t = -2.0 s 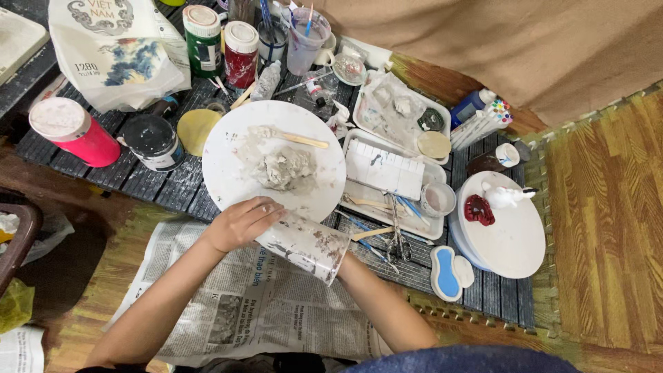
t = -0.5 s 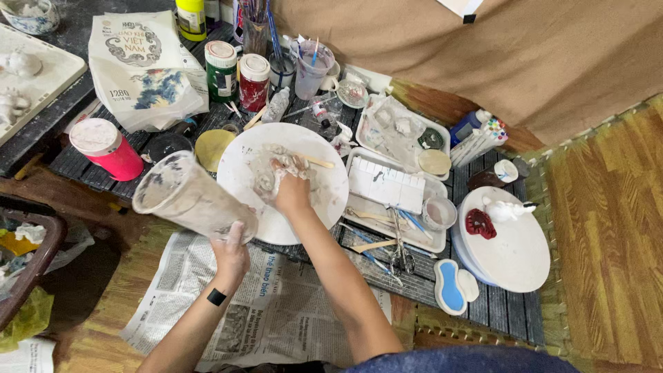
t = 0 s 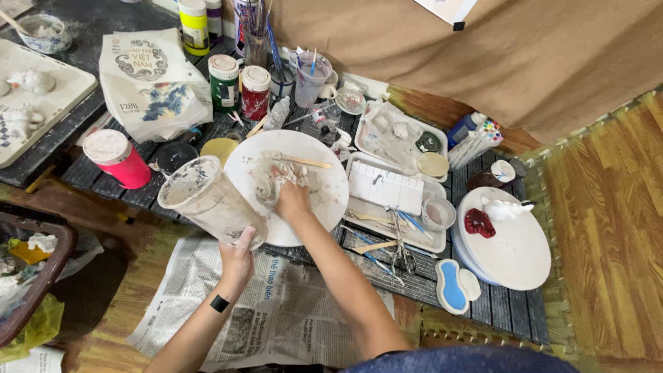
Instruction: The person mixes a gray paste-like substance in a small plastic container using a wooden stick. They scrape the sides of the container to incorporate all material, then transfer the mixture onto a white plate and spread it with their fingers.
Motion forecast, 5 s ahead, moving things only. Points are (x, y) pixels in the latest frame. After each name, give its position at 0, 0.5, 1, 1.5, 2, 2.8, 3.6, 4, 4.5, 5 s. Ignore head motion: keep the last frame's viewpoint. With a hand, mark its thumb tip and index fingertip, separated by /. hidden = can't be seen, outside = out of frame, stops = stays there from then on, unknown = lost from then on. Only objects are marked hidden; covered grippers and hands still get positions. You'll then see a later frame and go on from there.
clay-smeared clear plastic cup: (212, 204) (211, 205) (225, 201) (269, 243) (264, 238) (309, 254) (311, 262) (307, 272) (292, 263) (168, 227)
left hand: (252, 230)/(242, 215) (250, 231)/(241, 216) (271, 238)/(258, 218) (251, 211)/(243, 198) (259, 212)/(249, 196) (278, 271)/(277, 215) (279, 258)/(283, 224) (278, 269)/(285, 226) (258, 245)/(268, 213) (97, 260)/(124, 215)
right hand: (259, 195)/(271, 165) (317, 187)/(326, 156) (293, 190)/(296, 175) (308, 187)/(311, 175) (326, 189)/(330, 174) (299, 263)/(284, 246) (286, 260)/(268, 245) (282, 260)/(262, 245) (299, 269)/(275, 256) (323, 206)/(321, 182)

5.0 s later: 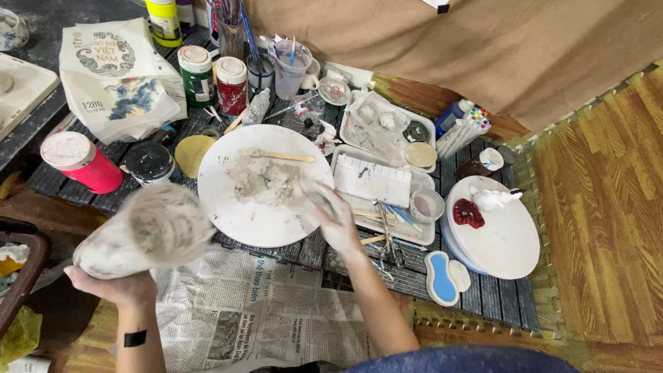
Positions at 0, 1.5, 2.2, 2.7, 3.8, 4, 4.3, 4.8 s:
clay-smeared clear plastic cup: (145, 233) (145, 196) (299, 111) (320, 124) (335, 146) (275, 116) (216, 155) (209, 176)
mound of gray clay paste: (264, 178) (281, 187) (288, 181) (288, 181) (288, 181) (288, 181) (293, 172) (299, 173)
left hand: (68, 272)/(97, 222) (188, 251)/(163, 214) (300, 152)/(294, 114) (303, 161)/(307, 117) (331, 162)/(342, 124) (294, 136)/(281, 93) (253, 176)/(229, 139) (254, 198)/(225, 150)
right hand: (309, 205)/(305, 181) (286, 205)/(290, 170) (322, 197)/(318, 191) (312, 194)/(311, 181) (383, 156)/(393, 142) (334, 169)/(332, 154) (293, 187)/(285, 168) (293, 194)/(287, 172)

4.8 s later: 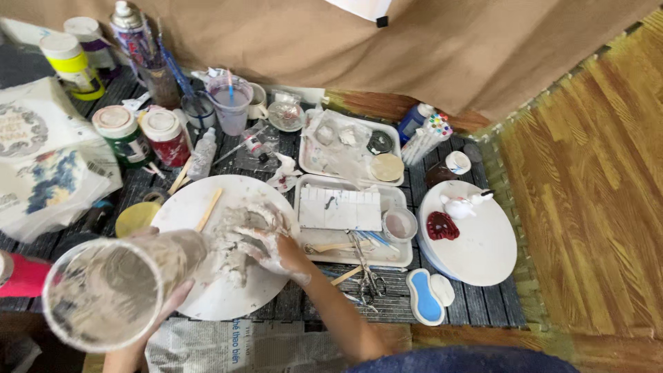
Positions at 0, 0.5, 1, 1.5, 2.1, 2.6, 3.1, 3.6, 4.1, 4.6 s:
clay-smeared clear plastic cup: (122, 284) (296, 262) (302, 245) (287, 233) (294, 233) (292, 233) (308, 231) stops
mound of gray clay paste: (238, 247) (225, 249) stops
small gray clay lump: (325, 134) (325, 134) (325, 134) (325, 134) (325, 134) (325, 134) (325, 134) (341, 136) hidden hidden
small whitish clay lump: (348, 136) (348, 136) (348, 136) (348, 136) (348, 136) (348, 136) (348, 136) (348, 136) (361, 145) (353, 133)
left hand: (190, 285)/(143, 238) (324, 267)/(292, 230) (315, 257)/(291, 227) (314, 253)/(283, 220) (312, 256)/(279, 217) (311, 256)/(279, 215) (254, 160)/(242, 113) (334, 148)/(348, 140) (342, 156)/(360, 139) (352, 137)/(354, 121)
right hand: (246, 250)/(234, 228) (394, 234)/(384, 229) (369, 235)/(361, 227) (365, 237)/(357, 230) (327, 192)/(318, 171) (331, 211)/(320, 181) (419, 177)/(416, 164) (418, 185)/(405, 179) (414, 198)/(404, 194) (404, 206)/(400, 198)

